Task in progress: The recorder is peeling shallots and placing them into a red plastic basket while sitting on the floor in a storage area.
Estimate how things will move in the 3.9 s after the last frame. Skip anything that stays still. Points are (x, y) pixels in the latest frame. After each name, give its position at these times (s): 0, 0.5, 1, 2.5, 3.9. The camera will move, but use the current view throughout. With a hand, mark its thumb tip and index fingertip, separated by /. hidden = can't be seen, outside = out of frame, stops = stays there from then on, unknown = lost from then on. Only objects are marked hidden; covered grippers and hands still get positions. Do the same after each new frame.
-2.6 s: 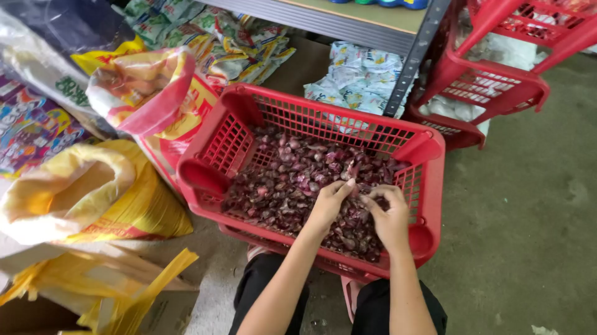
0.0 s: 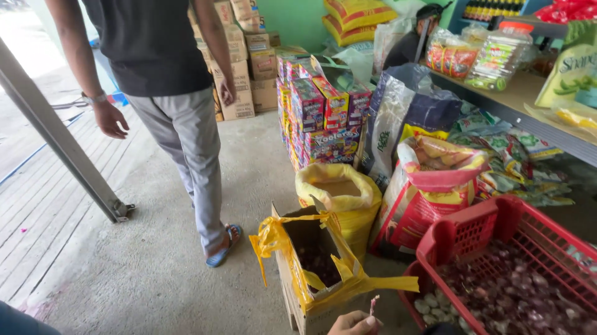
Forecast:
shallot with a dry stem: (371, 320) (326, 303) (411, 287) outside outside
left hand: (370, 317)/(376, 323) (324, 296)/(338, 301) (413, 293)/(419, 279) outside outside
right hand: (539, 276)/(543, 270) (433, 257)/(436, 252) (400, 324)/(415, 315) outside outside

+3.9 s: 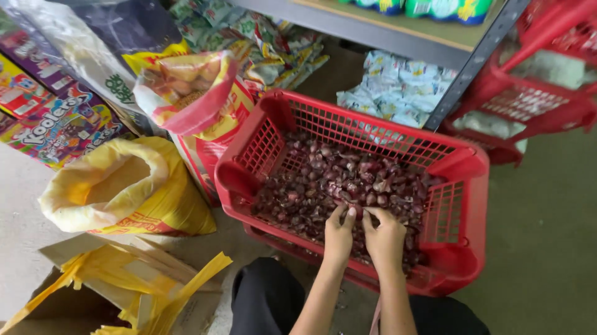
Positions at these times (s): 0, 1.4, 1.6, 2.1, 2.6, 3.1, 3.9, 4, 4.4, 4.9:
red plastic basket of shallots: (350, 189) (342, 178) (344, 178) (341, 193) (345, 221) (337, 212) stops
shallot with a dry stem: (355, 212) (313, 245) (308, 265) (293, 273) (297, 266) (329, 260) (334, 261) (333, 258) (334, 256) (338, 260)
left hand: (352, 211)/(354, 206) (310, 247)/(315, 240) (304, 271)/(310, 260) (287, 278)/(295, 268) (291, 270)/(300, 257) (327, 267)/(330, 256) (334, 267)/(331, 256) (330, 264)/(331, 251) (331, 264)/(335, 246) (341, 265)/(342, 250)
right hand: (366, 217)/(368, 209) (355, 245)/(356, 246) (355, 248)/(357, 248) (338, 263)/(340, 264) (319, 295)/(319, 293) (339, 276)/(341, 256) (351, 266)/(351, 254) (352, 263)/(353, 252) (345, 270)/(346, 255) (351, 269)/(352, 256)

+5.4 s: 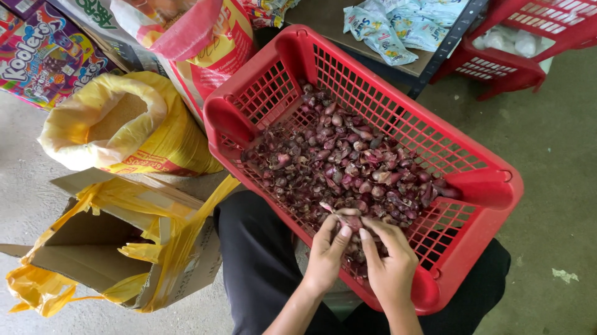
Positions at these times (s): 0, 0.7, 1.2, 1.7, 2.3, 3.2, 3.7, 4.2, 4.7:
shallot with a dry stem: (351, 223) (92, 253) hidden hidden hidden hidden hidden hidden hidden
elongated purple shallot: hidden hidden (398, 193) (375, 229) (362, 242) hidden hidden hidden hidden
left hand: (348, 228)/(354, 211) (105, 249)/(85, 249) (120, 243)/(107, 240) (353, 261)/(358, 229) (363, 260)/(360, 230) (360, 259)/(348, 231) (364, 286)/(354, 256) (356, 302)/(357, 262) (354, 298)/(357, 258)
right hand: (364, 233)/(368, 220) (406, 188)/(406, 184) (399, 197)/(401, 191) (397, 233)/(388, 232) (370, 248)/(370, 234) (366, 160)/(363, 149) (339, 196)/(333, 168) (353, 189)/(354, 188) (336, 182)/(332, 172)

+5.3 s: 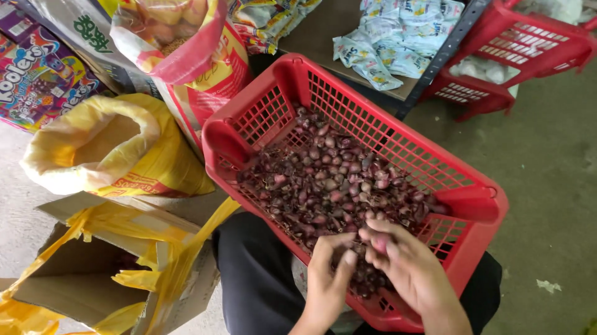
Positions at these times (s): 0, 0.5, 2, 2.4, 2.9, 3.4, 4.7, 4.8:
round purple shallot: (381, 243) (388, 277) (389, 270) (386, 268) (388, 272) (386, 268) (379, 267) (381, 265)
left hand: (354, 258)/(354, 240) (398, 293)/(387, 258) (389, 284)/(382, 259) (380, 278)/(382, 255) (384, 283)/(385, 256) (385, 283)/(384, 254) (364, 251)/(379, 252) (365, 253)/(381, 252)
right hand: (391, 245)/(373, 223) (396, 291)/(405, 273) (404, 278)/(415, 274) (402, 277)/(424, 272) (401, 274)/(429, 283) (400, 276)/(426, 273) (391, 265)/(388, 253) (394, 264)/(392, 253)

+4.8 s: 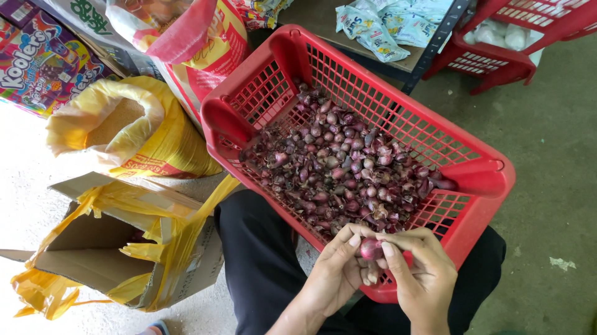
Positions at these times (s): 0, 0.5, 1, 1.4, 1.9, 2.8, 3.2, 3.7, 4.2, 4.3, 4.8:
round purple shallot: (371, 249) (362, 240) (374, 239) (375, 279) (366, 248) (383, 323) (389, 301) (367, 254) (365, 239) stops
left hand: (354, 237)/(371, 236) (351, 236)/(368, 241) (368, 217)/(370, 251) (368, 250)/(371, 290) (362, 254)/(369, 251) outside/(383, 311) (389, 321)/(383, 289) (357, 257)/(361, 240) (360, 244)/(358, 228) (356, 242)/(359, 227) (363, 248)/(359, 226)
right hand: (384, 249)/(383, 237) (376, 237)/(375, 229) (395, 239)/(394, 232) (388, 250)/(386, 242) (400, 221)/(402, 211) (402, 326)/(408, 317) (409, 293)/(412, 292) (409, 249)/(411, 226) (374, 240)/(375, 228) (376, 240)/(377, 229) (369, 245)/(370, 229)

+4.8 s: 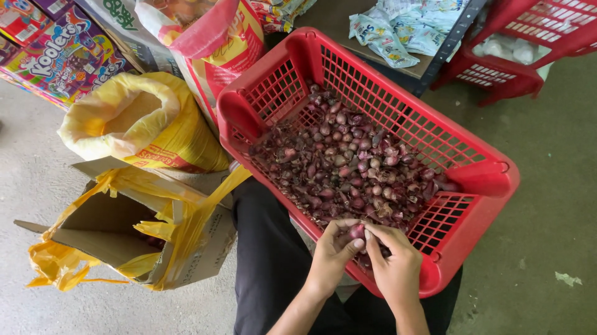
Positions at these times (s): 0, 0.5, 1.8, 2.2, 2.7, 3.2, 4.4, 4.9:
left hand: (361, 243)/(357, 222) (358, 243)/(358, 224) (363, 245)/(352, 230) (367, 250)/(361, 230) (344, 230)/(365, 226) (345, 226)/(363, 221) (346, 227)/(354, 215) (353, 232)/(353, 218)
right hand: (366, 239)/(367, 224) (373, 238)/(376, 226) (366, 243)/(365, 230) (375, 241)/(378, 229) (384, 235)/(387, 222) (379, 230)/(382, 215) (375, 238)/(379, 228) (363, 237)/(364, 223)

